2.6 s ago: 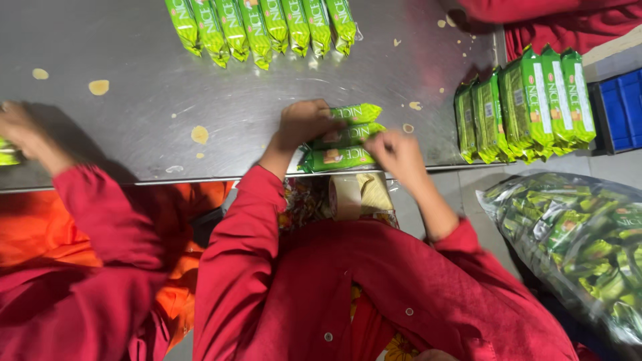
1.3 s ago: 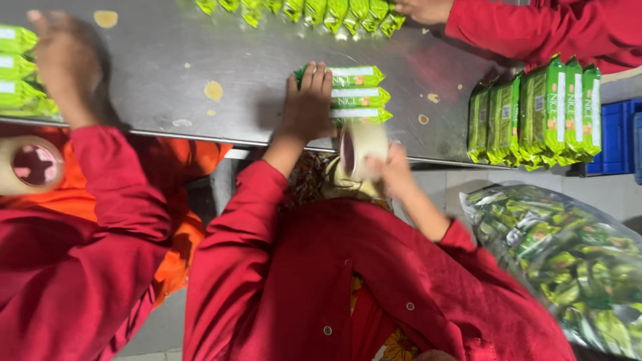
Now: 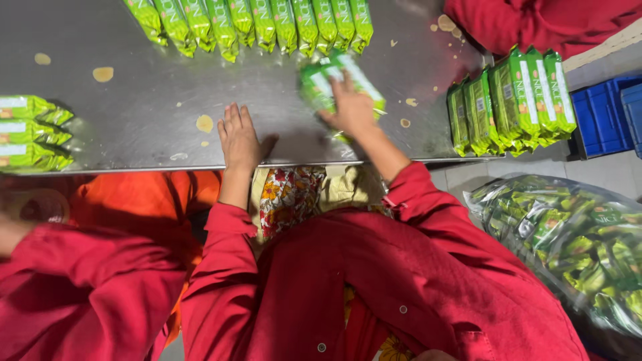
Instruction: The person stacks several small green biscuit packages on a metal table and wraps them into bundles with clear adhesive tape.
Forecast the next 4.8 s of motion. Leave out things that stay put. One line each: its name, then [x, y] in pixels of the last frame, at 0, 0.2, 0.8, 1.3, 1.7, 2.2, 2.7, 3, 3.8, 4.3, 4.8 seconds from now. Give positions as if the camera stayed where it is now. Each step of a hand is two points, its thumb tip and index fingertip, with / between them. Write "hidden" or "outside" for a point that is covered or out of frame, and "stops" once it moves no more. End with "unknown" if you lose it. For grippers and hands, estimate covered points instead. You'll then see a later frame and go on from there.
bundle of green biscuit packs: [341, 92] [415, 100] [426, 104] stops
bundle of green biscuit packs: [343, 22] [343, 22] [341, 5] [324, 99] [317, 117] [320, 106] [320, 106] [320, 106] [318, 116] [307, 110] [347, 107]
roll of clear adhesive tape: [328, 177] [325, 180] [325, 180] [325, 180] [325, 180] [325, 180] [332, 186] [336, 196] [325, 170] [361, 104] [321, 56]
left hand: [278, 137]/[241, 105] [272, 130]/[246, 108] [268, 125]/[262, 119] [285, 144]/[258, 106] [310, 155]/[282, 92] [297, 171]/[281, 148] [325, 167]/[331, 165] [333, 176]/[343, 175] [333, 113]/[319, 91] [265, 82]/[286, 95] [351, 149]/[337, 101]
right hand: [325, 113]/[336, 77] [388, 106]/[419, 81] [324, 2]/outside [327, 113]/[335, 70] [352, 97]/[344, 86] [371, 140]/[375, 135] [335, 204]/[341, 199] [343, 183]/[349, 169] [326, 85]/[332, 84] [367, 111]/[359, 97] [314, 66]/[322, 66]

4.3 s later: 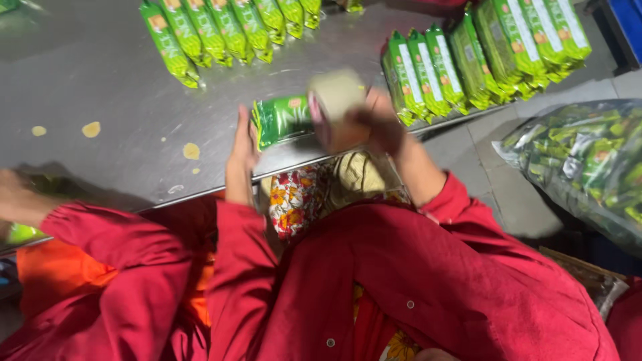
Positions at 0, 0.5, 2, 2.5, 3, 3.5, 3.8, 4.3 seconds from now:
bundle of green biscuit packs: [296, 120] [329, 112] [314, 109] [347, 65] [425, 56] stops
bundle of green biscuit packs: hidden hidden hidden hidden hidden outside outside [290, 15]
roll of clear adhesive tape: [339, 110] [294, 61] [335, 169] stops
left hand: [242, 108]/[272, 110] [345, 156]/[317, 109] [281, 136]/[282, 85] [358, 124]/[319, 88] [309, 127]/[286, 99] [246, 131]/[234, 124] stops
right hand: [346, 117]/[336, 101] [288, 75]/[299, 69] [335, 100]/[339, 95] [371, 79]/[379, 56] [444, 40]/[445, 38] outside outside [262, 19]/outside

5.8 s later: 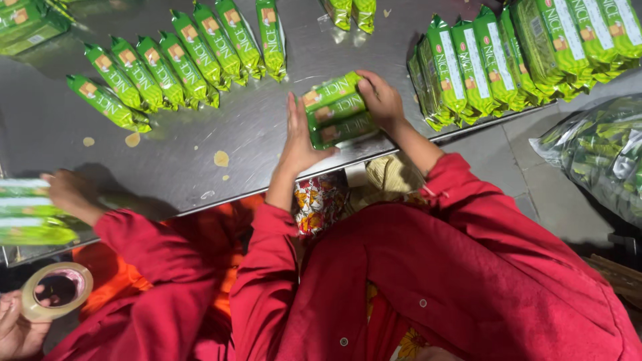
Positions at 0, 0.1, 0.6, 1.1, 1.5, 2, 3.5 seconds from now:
bundle of green biscuit packs: [337, 110] [341, 120] [317, 118] [317, 118] [317, 118] [332, 127] [318, 115]
roll of clear adhesive tape: [357, 176] [357, 176] [347, 163] [356, 204] [342, 174] [349, 182] [354, 184]
left hand: [338, 154]/[299, 97] [340, 157]/[304, 101] [332, 176]/[322, 164] [347, 181]/[355, 178] [351, 192]/[322, 163] [338, 121]/[316, 94] [324, 152]/[295, 102]
right hand: [366, 85]/[363, 76] [367, 87]/[365, 79] [362, 158]/[364, 153] [364, 215]/[370, 202] [313, 90]/[320, 87] [323, 86]/[331, 82] [352, 185]/[355, 174]

